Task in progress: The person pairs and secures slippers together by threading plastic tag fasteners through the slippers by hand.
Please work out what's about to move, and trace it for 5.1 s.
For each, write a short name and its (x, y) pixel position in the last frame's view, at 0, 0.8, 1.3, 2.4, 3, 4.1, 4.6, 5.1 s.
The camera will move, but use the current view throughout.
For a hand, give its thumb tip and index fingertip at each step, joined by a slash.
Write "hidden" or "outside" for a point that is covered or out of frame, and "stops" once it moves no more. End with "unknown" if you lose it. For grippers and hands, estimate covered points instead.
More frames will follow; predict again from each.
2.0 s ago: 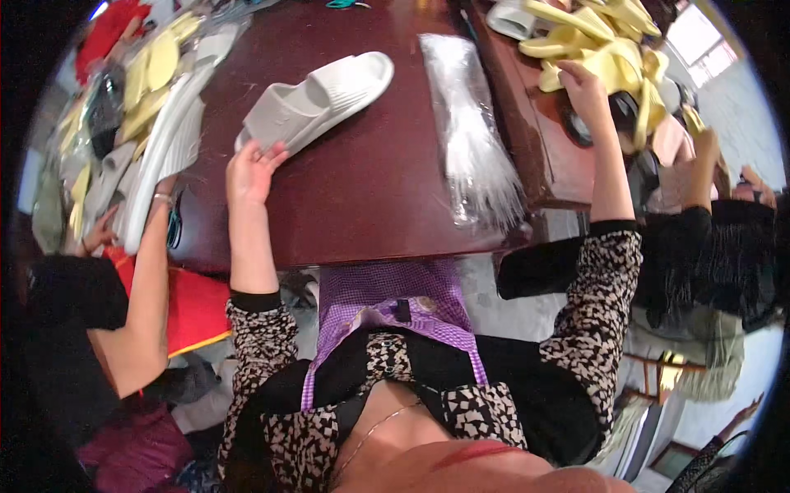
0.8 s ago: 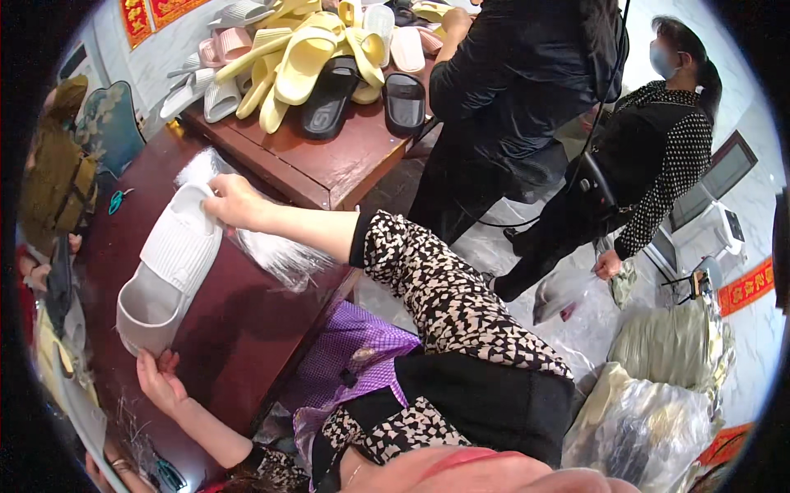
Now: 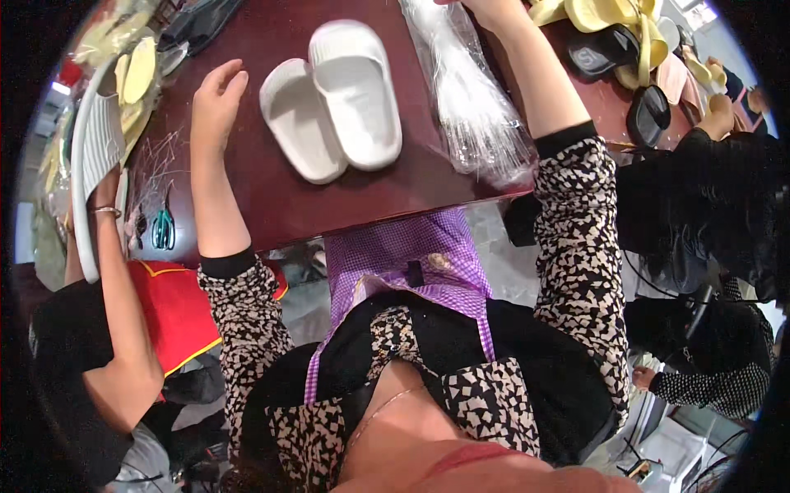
left hand: (243, 76)/(242, 69) (367, 113)/(370, 99) (445, 114)/(462, 103) (453, 127)/(460, 120) (461, 131)/(468, 125) (452, 122)/(459, 117) stops
right hand: outside (454, 159)/(443, 147) (457, 149)/(459, 144) (470, 141)/(474, 138) (469, 141)/(476, 139) (470, 134)/(480, 125) (476, 133)/(489, 120) (471, 129)/(482, 116)

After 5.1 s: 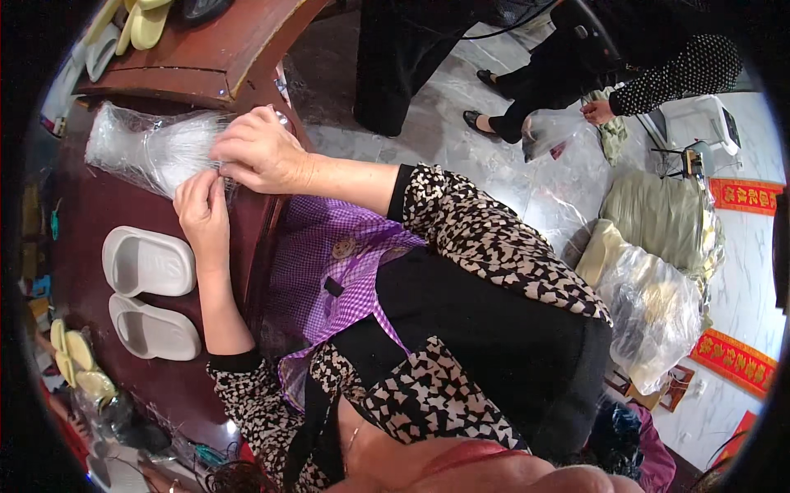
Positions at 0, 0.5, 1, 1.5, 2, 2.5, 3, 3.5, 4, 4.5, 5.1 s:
thin clear plastic tag fastener: hidden hidden hidden hidden hidden (236, 159) (272, 162) (537, 79) hidden hidden (142, 112)
left hand: (218, 180)/(214, 171) (217, 183)/(214, 173) (219, 184)/(216, 174) (218, 183)/(216, 174) (217, 183)/(213, 171) (229, 168)/(209, 144) (227, 167)/(200, 145) (227, 167)/(201, 145) unknown
right hand: (229, 168)/(219, 156) (232, 177)/(230, 173) (235, 175)/(232, 172) (235, 177)/(233, 172) (232, 178)/(231, 172) (251, 141)/(245, 142) (314, 122)/(310, 116) (596, 78)/(592, 75) (471, 14)/(475, 24) (301, 49)/(303, 52) (143, 75)/(126, 97)

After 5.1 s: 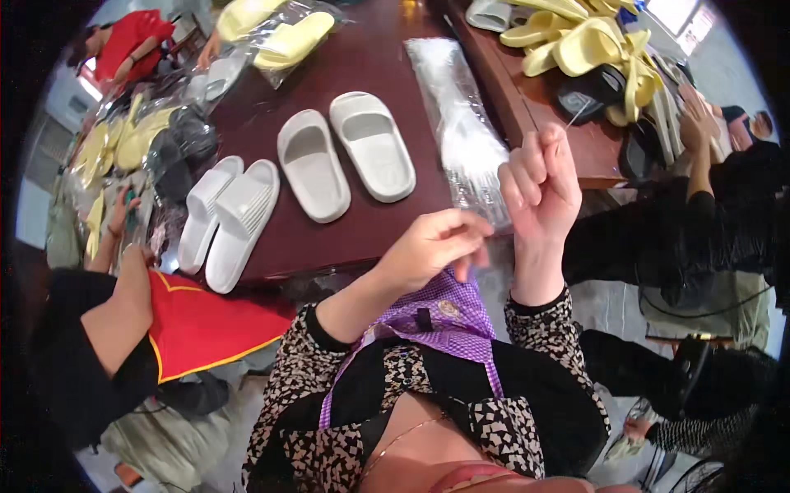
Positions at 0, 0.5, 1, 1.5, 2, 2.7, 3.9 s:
light grey slipper: (312, 166) (312, 166) (312, 166) (312, 166) (312, 166) (314, 168) (331, 191)
light grey slipper: (372, 147) (372, 147) (372, 147) (372, 147) (372, 147) (372, 147) (403, 165)
thin clear plastic tag fastener: (543, 154) (490, 227) (393, 195) (355, 168) (342, 148) (348, 118) (335, 131)
left hand: (471, 235)/(489, 229) (386, 249)/(391, 239) (347, 199)/(345, 193) (331, 167)/(326, 172) (319, 180)/(315, 187) (321, 159)/(326, 157) (346, 167)/(348, 160)
right hand: (565, 144)/(551, 138) (589, 148)/(585, 138) (391, 134)/(390, 127) (392, 133)/(388, 120) (398, 144)/(382, 130) (373, 90)/(386, 91) (332, 124)/(333, 128)

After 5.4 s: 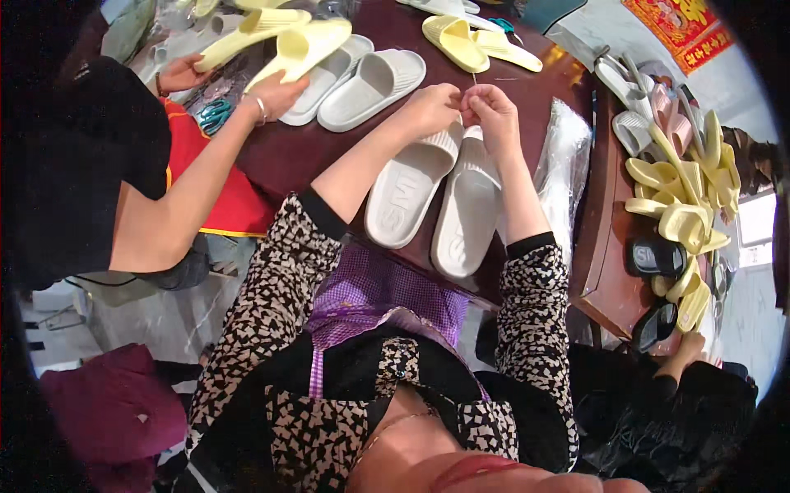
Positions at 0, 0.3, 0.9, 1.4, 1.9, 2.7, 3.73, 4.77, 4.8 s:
light grey slipper: (411, 182) (415, 192) (414, 193) (412, 196) (409, 193) (430, 185) hidden hidden hidden
light grey slipper: (469, 203) (469, 208) (465, 211) (463, 215) (478, 217) (492, 210) hidden hidden hidden
light grey slipper: (372, 90) (372, 90) (372, 90) (372, 90) (372, 90) (372, 90) (380, 88) (386, 96) (391, 98)
thin clear plastic tag fastener: (464, 111) (466, 112) (466, 118) (463, 124) (456, 126) hidden hidden hidden hidden
left hand: (456, 106)/(458, 99) (457, 116)/(456, 115) (462, 114)/(464, 116) (461, 119)/(463, 121) (451, 122)/(454, 123) (406, 91)/(408, 85) (398, 93)/(401, 87) (375, 79)/(359, 69) (379, 80)/(364, 73)
right hand: (471, 96)/(467, 94) (481, 101)/(476, 98) (475, 125)/(476, 126) (471, 129)/(472, 129) (465, 128)/(464, 124) (454, 200)/(455, 187) (700, 221)/(701, 212) (557, 312)/(555, 306) (556, 311)/(554, 306)

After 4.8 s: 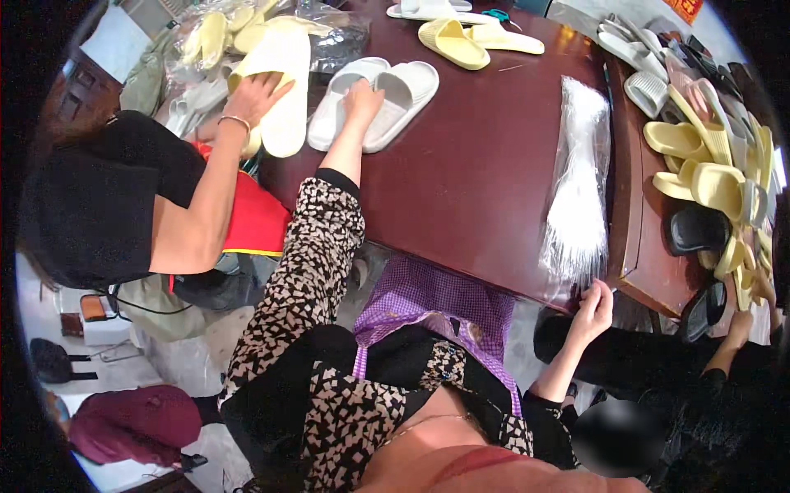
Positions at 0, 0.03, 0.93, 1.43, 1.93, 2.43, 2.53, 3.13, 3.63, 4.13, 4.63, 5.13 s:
light grey slipper: (339, 101) (346, 102) (411, 116) stops
light grey slipper: (397, 105) (402, 106) (468, 117) (468, 117) (468, 117) (468, 117) (468, 117) (468, 117) (468, 117) (468, 117) (468, 117) (485, 124)
thin clear plastic tag fastener: hidden hidden hidden hidden (596, 252) (602, 330) (604, 353) (609, 425) (629, 363) (545, 164) (483, 170) (485, 121)
left hand: (382, 91)/(367, 86) (386, 92)/(372, 88) (486, 177)/(495, 157) (541, 231)/(564, 211) (552, 231)/(576, 211) (550, 226)/(573, 205) (549, 228)/(574, 207) (561, 241)/(580, 213) (598, 293)/(614, 280) (471, 181)/(477, 174) (445, 168)/(437, 169) (454, 136)/(447, 139)
right hand: (596, 286)/(594, 281) (595, 286)/(593, 281) (564, 254)/(570, 252) (565, 260)/(568, 261) (601, 276)/(601, 276) (622, 363)/(620, 360) (623, 389)/(622, 386) (641, 481)/(638, 477) (699, 453)/(687, 458) (663, 127)/(654, 133) (494, 119)/(496, 123) (515, 91)/(518, 89)

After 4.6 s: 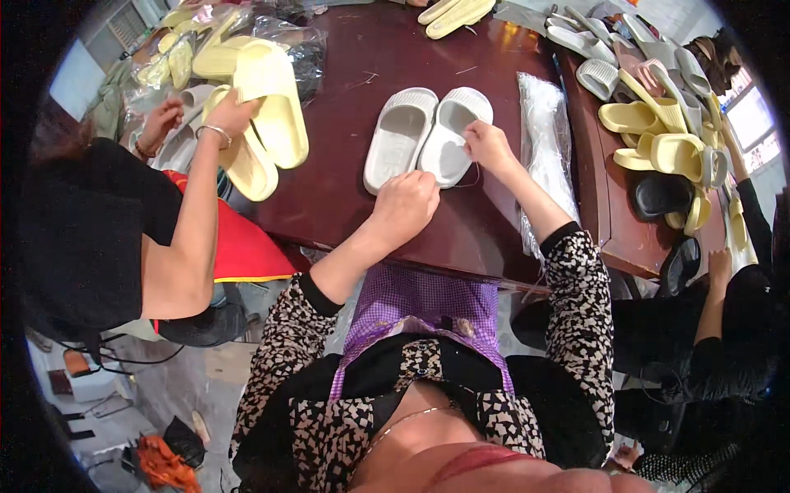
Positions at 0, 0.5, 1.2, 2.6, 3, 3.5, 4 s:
light grey slipper: (399, 139) (399, 139) (399, 139) (387, 128) (386, 178) (395, 203) (399, 203)
light grey slipper: (454, 136) (459, 136) (438, 164) (442, 168) (436, 190) (448, 206) (449, 210)
thin clear plastic tag fastener: (467, 184) (457, 132) (446, 129) (423, 102) (426, 111) (442, 117) (442, 121)
left hand: (436, 189)/(427, 191) (435, 153)/(427, 156) (428, 145)/(422, 147) (430, 144)/(429, 137) (416, 122)/(416, 111) (437, 121)/(439, 122) (435, 115)/(440, 118)
right hand: (467, 130)/(469, 133) (480, 98)/(481, 94) (466, 113)/(473, 121) (418, 85)/(418, 85) (431, 92)/(429, 92) (452, 109)/(448, 108) (452, 124)/(451, 121)

